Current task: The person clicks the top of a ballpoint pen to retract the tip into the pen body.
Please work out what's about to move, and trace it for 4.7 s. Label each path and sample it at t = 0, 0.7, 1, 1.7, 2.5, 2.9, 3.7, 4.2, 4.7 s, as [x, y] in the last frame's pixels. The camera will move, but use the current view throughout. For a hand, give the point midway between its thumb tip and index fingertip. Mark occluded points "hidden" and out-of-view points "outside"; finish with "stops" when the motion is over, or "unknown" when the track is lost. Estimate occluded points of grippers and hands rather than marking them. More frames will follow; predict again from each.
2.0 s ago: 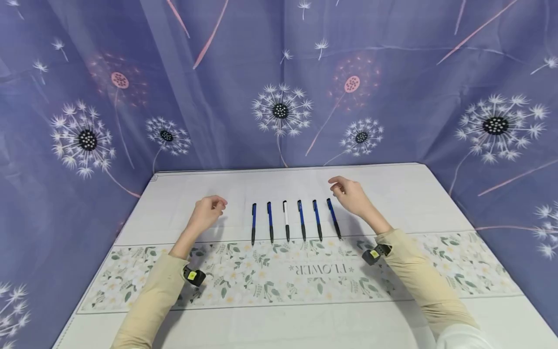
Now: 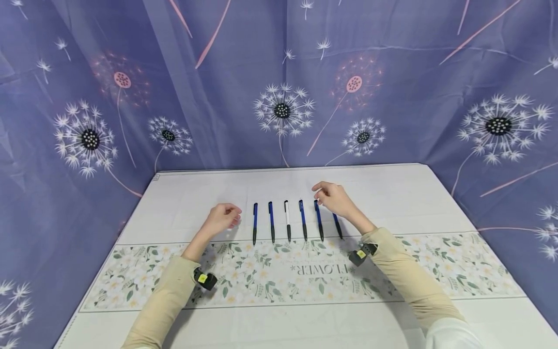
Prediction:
left hand: [241, 211] [243, 213] [245, 213] [249, 215] [252, 214] [253, 215] [255, 218] [257, 226] [259, 235]
right hand: [319, 191] [313, 193] [311, 195] [307, 200] [299, 203] [297, 205] [291, 210] [289, 210] [286, 211]

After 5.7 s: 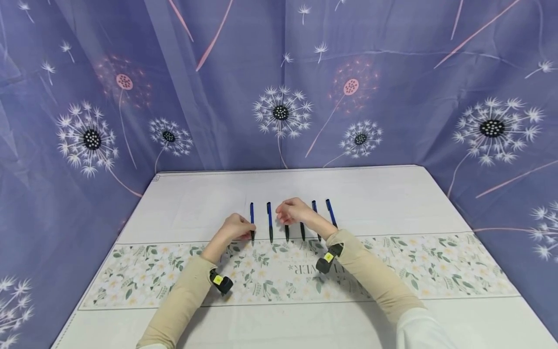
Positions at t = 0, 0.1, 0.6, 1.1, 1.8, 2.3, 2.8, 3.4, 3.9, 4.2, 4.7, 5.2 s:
blue ballpoint pen with black grip: [252, 222] [252, 221] [255, 219] [259, 220] [263, 220] [265, 220] [269, 221] stops
left hand: [256, 230] [256, 230] [260, 227] [263, 226] [267, 228] [269, 227] [272, 228] [275, 229] [278, 232] stops
right hand: [282, 210] [282, 210] [281, 207] [279, 207] [273, 209] [272, 208] [270, 206] [273, 200] stops

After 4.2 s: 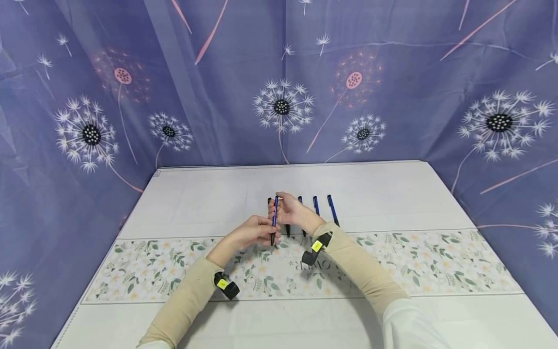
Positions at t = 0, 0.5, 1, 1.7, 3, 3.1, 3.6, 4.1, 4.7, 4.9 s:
right hand: [278, 197] [276, 197] [275, 197] [274, 197] [273, 201] [273, 201] [271, 197] [269, 197] [266, 195] [264, 196]

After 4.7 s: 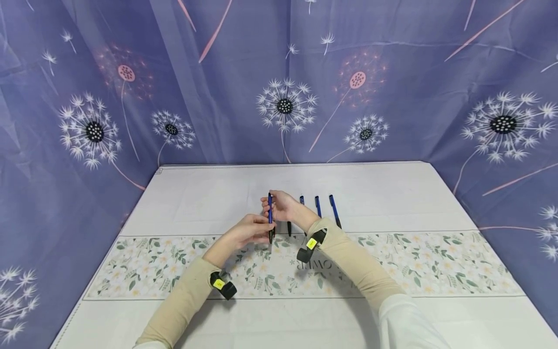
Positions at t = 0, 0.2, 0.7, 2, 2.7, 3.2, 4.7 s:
blue ballpoint pen with black grip: [270, 217] [269, 216] [266, 215] [262, 214] [259, 213] [257, 213] [251, 214]
left hand: [276, 225] [274, 224] [271, 223] [265, 220] [261, 218] [260, 218] [253, 219]
right hand: [268, 194] [266, 195] [264, 198] [262, 201] [264, 201] [263, 201] [258, 205]

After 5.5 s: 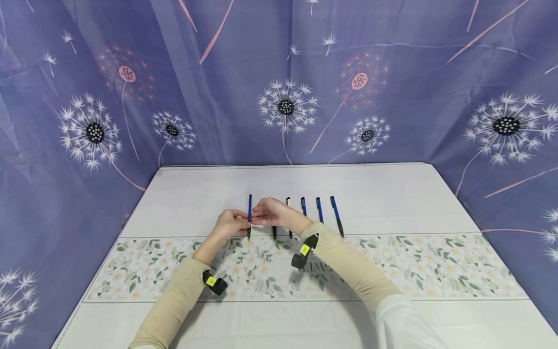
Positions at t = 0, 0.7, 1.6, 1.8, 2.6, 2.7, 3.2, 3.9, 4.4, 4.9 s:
left hand: [252, 220] [252, 221] [252, 220] [252, 220] [251, 209] [252, 209] [262, 212] [272, 222] [276, 226] [276, 230]
right hand: [257, 209] [258, 210] [259, 210] [259, 208] [263, 201] [263, 200] [272, 196] [279, 197] stops

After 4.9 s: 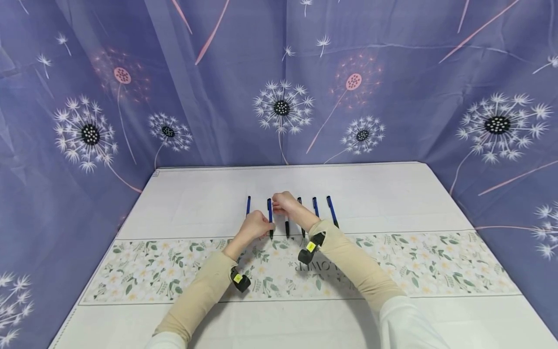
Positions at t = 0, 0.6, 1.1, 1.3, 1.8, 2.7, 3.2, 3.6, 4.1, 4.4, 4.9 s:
left hand: [272, 229] [272, 230] [273, 228] [274, 228] [276, 227] [280, 222] stops

